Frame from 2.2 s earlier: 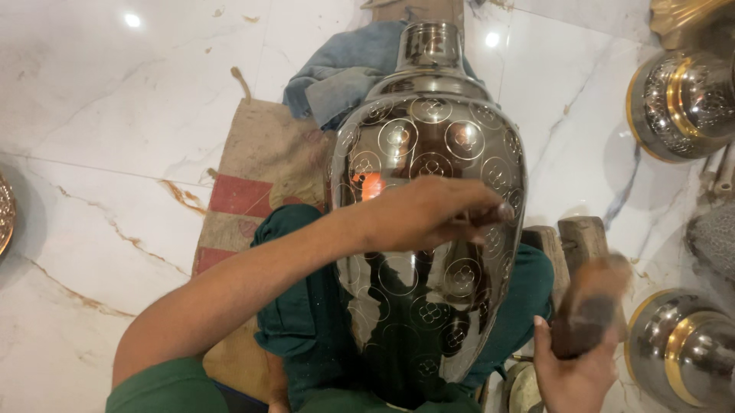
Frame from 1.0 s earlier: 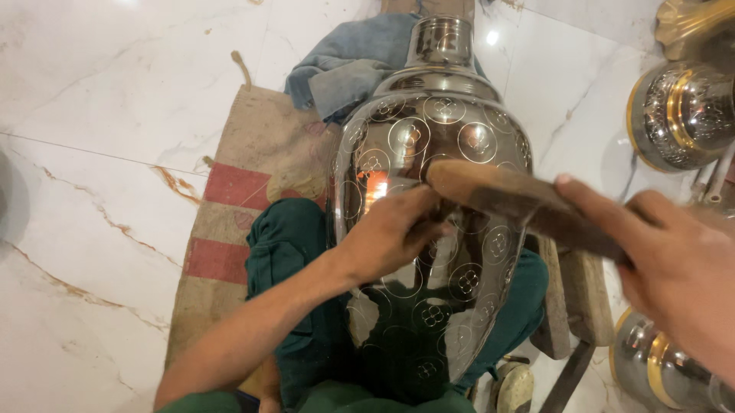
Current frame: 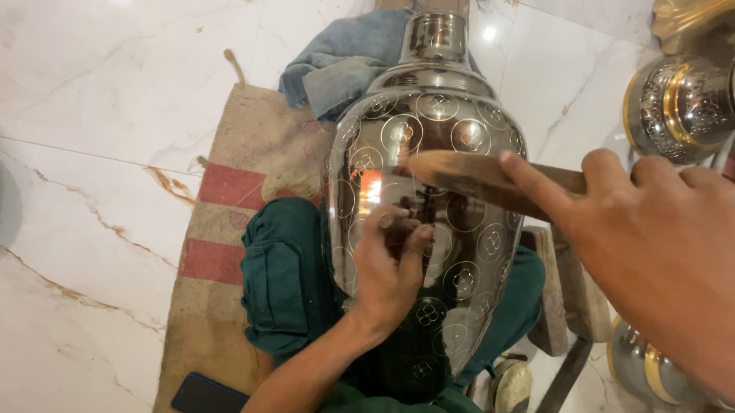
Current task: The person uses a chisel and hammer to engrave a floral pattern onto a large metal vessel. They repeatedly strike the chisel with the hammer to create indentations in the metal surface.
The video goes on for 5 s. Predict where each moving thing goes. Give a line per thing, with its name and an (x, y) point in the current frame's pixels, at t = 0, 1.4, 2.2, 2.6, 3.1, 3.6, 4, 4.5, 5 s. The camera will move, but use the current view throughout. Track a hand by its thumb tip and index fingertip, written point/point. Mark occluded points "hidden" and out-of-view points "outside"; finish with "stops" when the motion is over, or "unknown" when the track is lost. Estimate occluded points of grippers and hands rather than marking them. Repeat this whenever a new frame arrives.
small metal chisel: (402, 226) (467, 223) (485, 260) (305, 140) (431, 152) (507, 177) (491, 167) (466, 159) (493, 166)
wooden mallet stick: (534, 187) (548, 224) (587, 320) (522, 295) (574, 275) (560, 229) (607, 165) (551, 135) (571, 224)
left hand: (420, 230)/(399, 216) (466, 238)/(480, 205) (472, 269)/(496, 252) (323, 141)/(310, 118) (452, 173)/(442, 127) (494, 199)/(529, 162) (488, 187)/(508, 149) (478, 177)/(462, 160) (496, 183)/(510, 158)
right hand: (592, 210)/(509, 156) (587, 257)/(610, 190) (535, 324)/(569, 288) (501, 322)/(539, 298) (527, 295)/(566, 277) (563, 267)/(594, 227) (614, 229)/(626, 162) (633, 197)/(607, 103) (566, 252)/(608, 214)

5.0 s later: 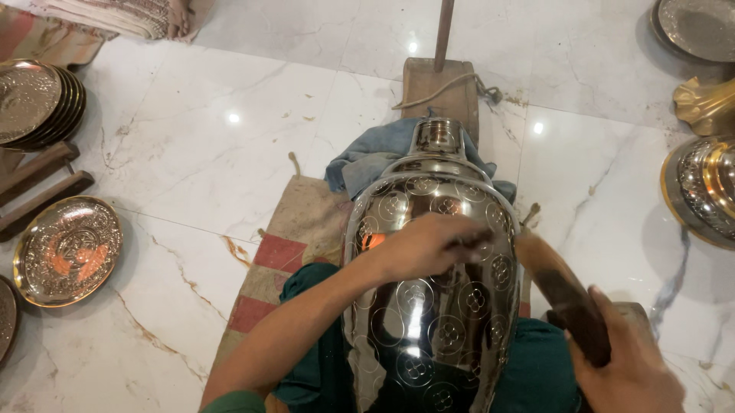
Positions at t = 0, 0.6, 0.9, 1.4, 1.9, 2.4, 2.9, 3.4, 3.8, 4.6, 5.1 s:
small metal chisel: (473, 240) (476, 226) (498, 248) (501, 263) (475, 233) (422, 246) (417, 243) (424, 242) (457, 236) (504, 272) (488, 259)
wooden mallet stick: (565, 298) (611, 348) (546, 324) (581, 307) (581, 240) (446, 197) (533, 214) (472, 202) (543, 203) (637, 399) (557, 321)
left hand: (476, 254)/(488, 233) (486, 254)/(497, 221) (482, 268)/(509, 242) (479, 273)/(513, 263) (471, 253)/(483, 229) (440, 252)/(428, 246) (439, 247)/(423, 241) (443, 248)/(431, 245) (467, 254)/(464, 225) (487, 286)/(516, 263) (482, 285)/(504, 244)
right hand: (566, 327)/(598, 288) (551, 365)/(585, 358) (551, 365)/(582, 313) (575, 328)/(640, 304) (599, 295)/(604, 234) (533, 238)/(477, 162) (574, 233)/(510, 184) (528, 244)/(487, 167) (573, 257)/(568, 190) (610, 367)/(629, 373) (564, 356)/(596, 322)

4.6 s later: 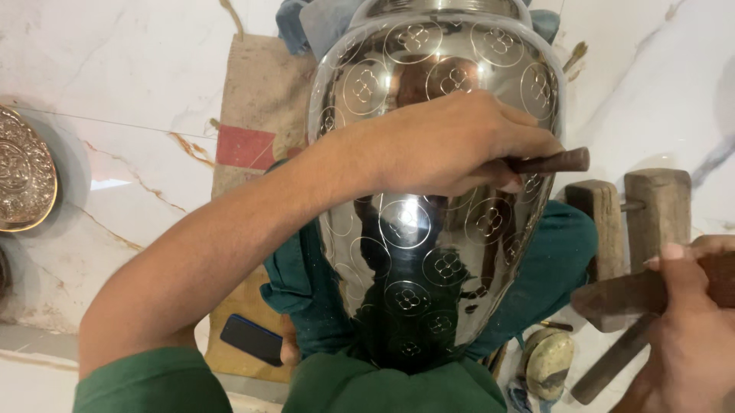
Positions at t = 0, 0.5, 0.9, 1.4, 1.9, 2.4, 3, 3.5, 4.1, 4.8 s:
small metal chisel: (546, 163) (524, 148) (524, 159) (437, 139) (407, 165) (418, 142) (466, 141) (530, 177) (529, 132) (521, 135)
wooden mallet stick: (672, 287) (594, 207) (727, 231) (579, 107) (576, 147) (547, 54) (624, 57) (640, 212) (600, 236) (633, 166)
left hand: (516, 184)/(566, 149) (510, 186)/(556, 122) (502, 189)/(552, 141) (451, 163)/(449, 118) (434, 163)/(420, 146) (447, 152)/(428, 131) (475, 164)/(479, 125) (502, 204)/(544, 172) (511, 166)/(558, 107) (489, 166)/(518, 143)
right hand: (649, 254)/(669, 259) (595, 247)/(650, 207) (653, 236)/(685, 228) (661, 163)/(647, 44) (681, 188)/(551, 90) (650, 132)/outside (680, 163)/(705, 37) (617, 243)/(718, 200) (548, 268)/(621, 232) (647, 217)/outside

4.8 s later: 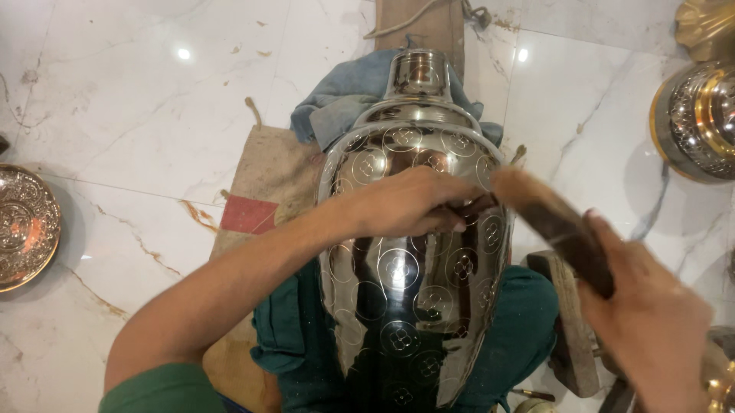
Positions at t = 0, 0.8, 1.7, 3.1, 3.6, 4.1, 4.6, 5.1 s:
small metal chisel: (479, 205) (401, 205) (400, 209) (489, 234) (408, 155) (236, 252) (283, 258) (286, 200)
wooden mallet stick: (559, 229) (497, 169) (465, 133) (620, 281) (559, 303) (514, 315) (502, 318) (510, 284)
large engraved metal vase: (411, 235) (411, 235) (411, 235) (411, 235) (411, 235) (411, 235) (408, 253) (407, 247)
left hand: (459, 227)/(478, 212) (420, 214)/(409, 201) (424, 213)/(406, 201) (474, 252)/(497, 234) (431, 172)/(440, 148) (244, 241)/(240, 231) (295, 232)/(304, 225) (290, 159)/(311, 168)
right hand: (576, 267)/(626, 219) (547, 193)/(479, 127) (525, 193)/(517, 98) (544, 291)/(599, 272) (528, 323)/(583, 301) (490, 349)/(534, 324) (485, 359)/(502, 335) (528, 268)/(525, 246)

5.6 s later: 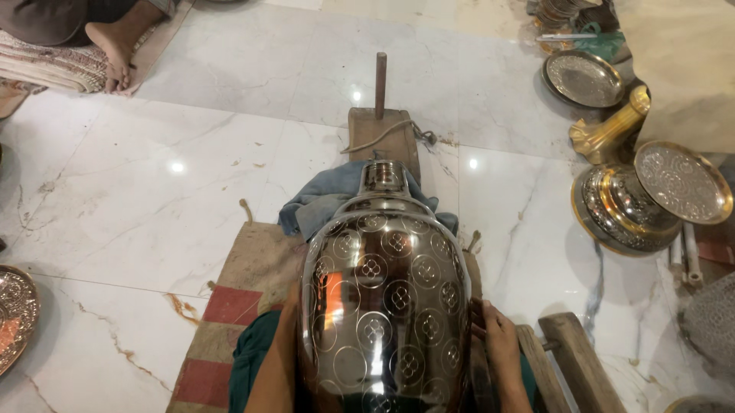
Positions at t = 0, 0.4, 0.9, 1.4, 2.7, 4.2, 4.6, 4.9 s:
small metal chisel: hidden hidden hidden hidden hidden (334, 322) (429, 337) (444, 347)
wooden mallet stick: (477, 312) (474, 306) (474, 300) (479, 362) (479, 362) (485, 408) (531, 395) (515, 388)
large engraved metal vase: (386, 304) (385, 297) (386, 296) (385, 324) stops
left hand: (320, 252)/(341, 262) (317, 243)/(342, 255) (298, 232)/(298, 258) (194, 363)/(179, 363) (190, 396)/outside (355, 332)/(346, 320) (433, 362)/(445, 317) (429, 367)/(458, 338)
right hand: (484, 292)/(468, 290) (481, 281)/(463, 292) (464, 274)/(445, 296) (535, 315)/(537, 299) (521, 345)/(537, 336) outside/(497, 404) outside/(542, 405) outside/(548, 380)

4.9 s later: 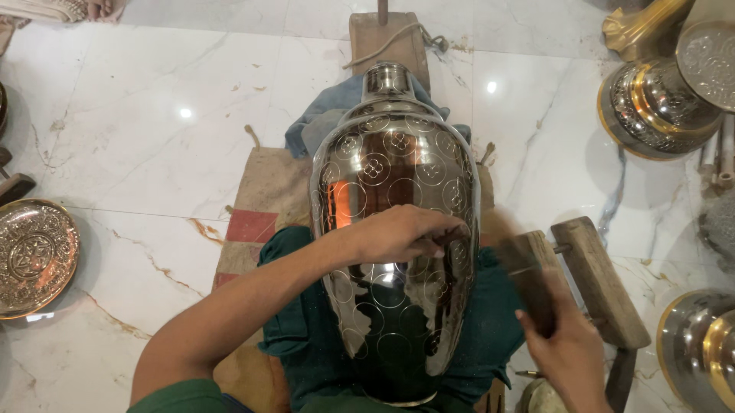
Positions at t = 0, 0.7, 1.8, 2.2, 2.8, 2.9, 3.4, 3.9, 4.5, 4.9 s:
small metal chisel: (452, 235) (383, 262) (454, 233) (461, 245) (432, 228) (421, 228) (385, 247) (383, 241) (396, 233) (436, 228)
wooden mallet stick: (523, 275) (485, 243) (499, 282) (597, 301) (545, 209) (502, 225) (465, 223) (510, 218) (465, 211) (530, 202)
left hand: (438, 253)/(466, 226) (402, 255)/(392, 242) (446, 255)/(465, 225) (445, 260)/(475, 244) (430, 244)/(437, 215) (426, 243)/(429, 219) (402, 250)/(392, 242) (401, 243)/(385, 236) (412, 241)/(403, 236) (434, 245)/(439, 221)
right hand: (518, 316)/(555, 266) (531, 252)/(461, 213) (494, 323)/(521, 274) (550, 296)/(599, 280) (536, 255)/(571, 193) (555, 267)/(525, 213) (508, 228)/(450, 191) (523, 229)/(468, 184) (522, 231)/(464, 193) (533, 246)/(557, 180)

